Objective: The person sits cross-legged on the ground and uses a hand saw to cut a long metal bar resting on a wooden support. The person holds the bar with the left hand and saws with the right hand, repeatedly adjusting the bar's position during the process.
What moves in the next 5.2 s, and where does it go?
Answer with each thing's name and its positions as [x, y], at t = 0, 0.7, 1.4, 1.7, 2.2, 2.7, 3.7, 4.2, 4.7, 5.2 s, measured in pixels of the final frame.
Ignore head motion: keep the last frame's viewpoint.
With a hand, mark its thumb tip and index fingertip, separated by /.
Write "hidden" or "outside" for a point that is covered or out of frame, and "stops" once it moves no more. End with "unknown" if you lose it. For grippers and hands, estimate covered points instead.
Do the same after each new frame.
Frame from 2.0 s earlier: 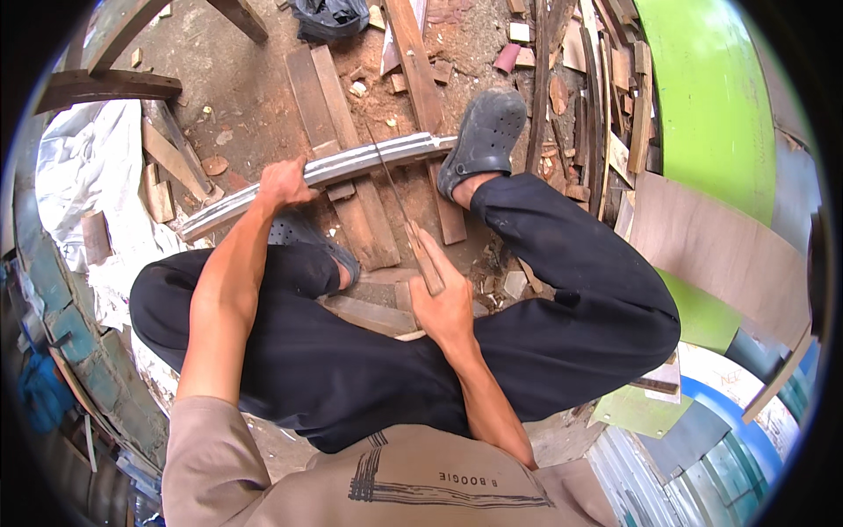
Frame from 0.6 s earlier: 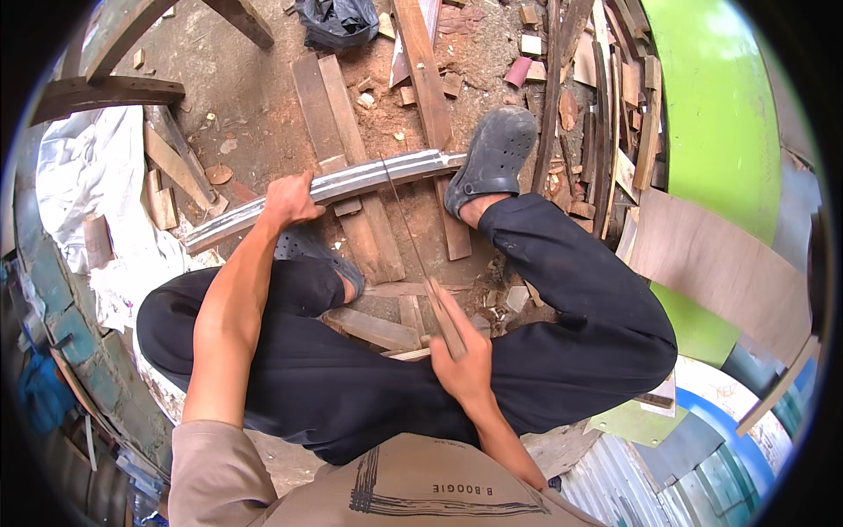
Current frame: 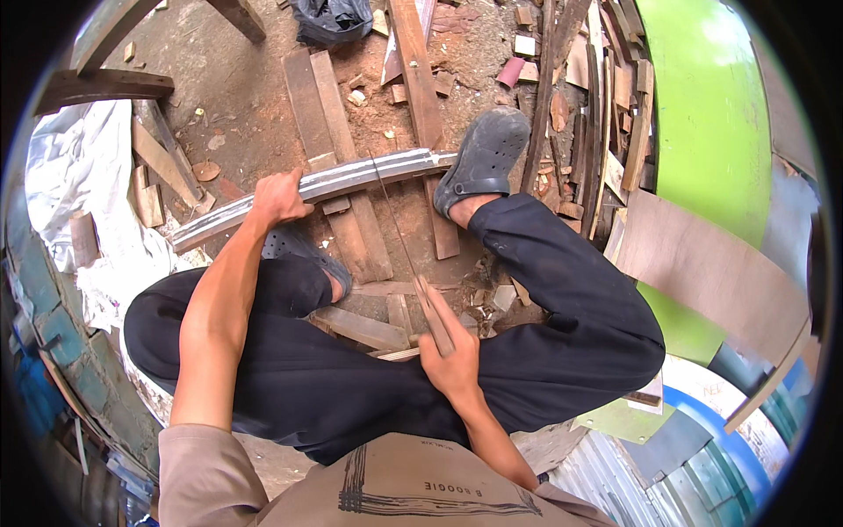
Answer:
hand saw with wooden handle: [411, 261] [413, 276] [405, 252] [413, 270] [401, 210] [403, 244] [398, 216] [398, 228] [397, 204] [409, 258]
right hand: [426, 322]/[429, 277] [426, 327]/[431, 283] [424, 316]/[428, 270] [426, 316]/[427, 271] [415, 283]/[421, 239] [423, 304]/[425, 259] [421, 291]/[422, 250] [421, 287]/[420, 241] [421, 296]/[419, 251] [428, 310]/[427, 265]

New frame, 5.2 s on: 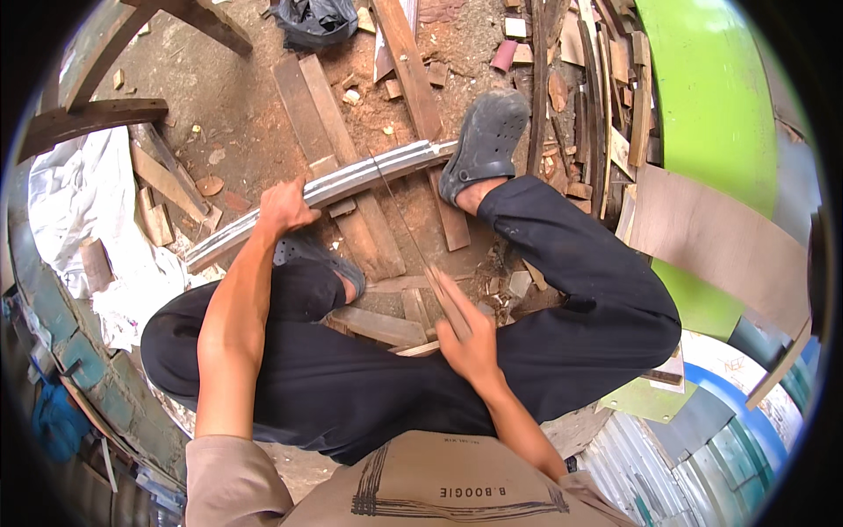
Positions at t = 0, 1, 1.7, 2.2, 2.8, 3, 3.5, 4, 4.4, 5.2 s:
hand saw with wooden handle: [420, 254] [434, 274] [429, 263] [395, 196] [389, 181] [387, 184] [383, 170] [389, 184] [416, 240] [409, 218]
long silver-striped bar: [316, 195] [316, 194] [317, 192] [311, 186] [309, 189] [307, 192] [305, 170] [312, 171] [309, 170] [316, 176]
left hand: [315, 211]/[301, 191] [317, 212]/[303, 189] [317, 211]/[302, 189] [319, 205]/[295, 165] [315, 236]/[290, 205] [322, 219]/[295, 194] [329, 190]/[305, 151] [332, 195]/[310, 151] [333, 192]/[310, 155] [321, 193]/[304, 167]
right hand: [442, 305]/[439, 260] [451, 320]/[448, 276] [443, 311]/[443, 269] [406, 244]/[411, 204] [388, 223]/[395, 183] [390, 218]/[396, 178] [392, 220]/[400, 175] [406, 235]/[410, 191] [434, 298]/[438, 246] [425, 279]/[429, 228]

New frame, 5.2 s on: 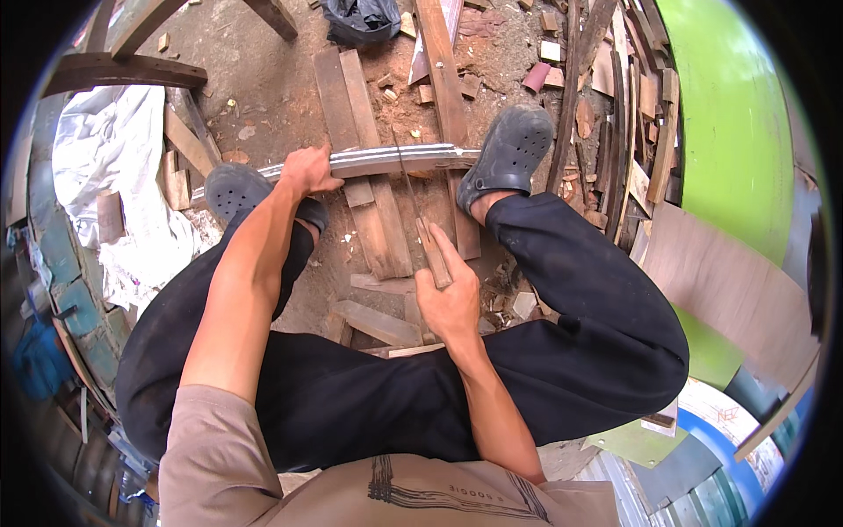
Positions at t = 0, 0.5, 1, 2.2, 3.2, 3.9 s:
hand saw with wooden handle: [416, 211] [420, 241] [421, 258] [410, 177] [410, 213] [407, 176]
right hand: [424, 273]/[435, 224] [426, 296]/[440, 241] [424, 311]/[436, 260] [414, 236]/[425, 196] [424, 277]/[432, 232] [416, 251]/[428, 208]

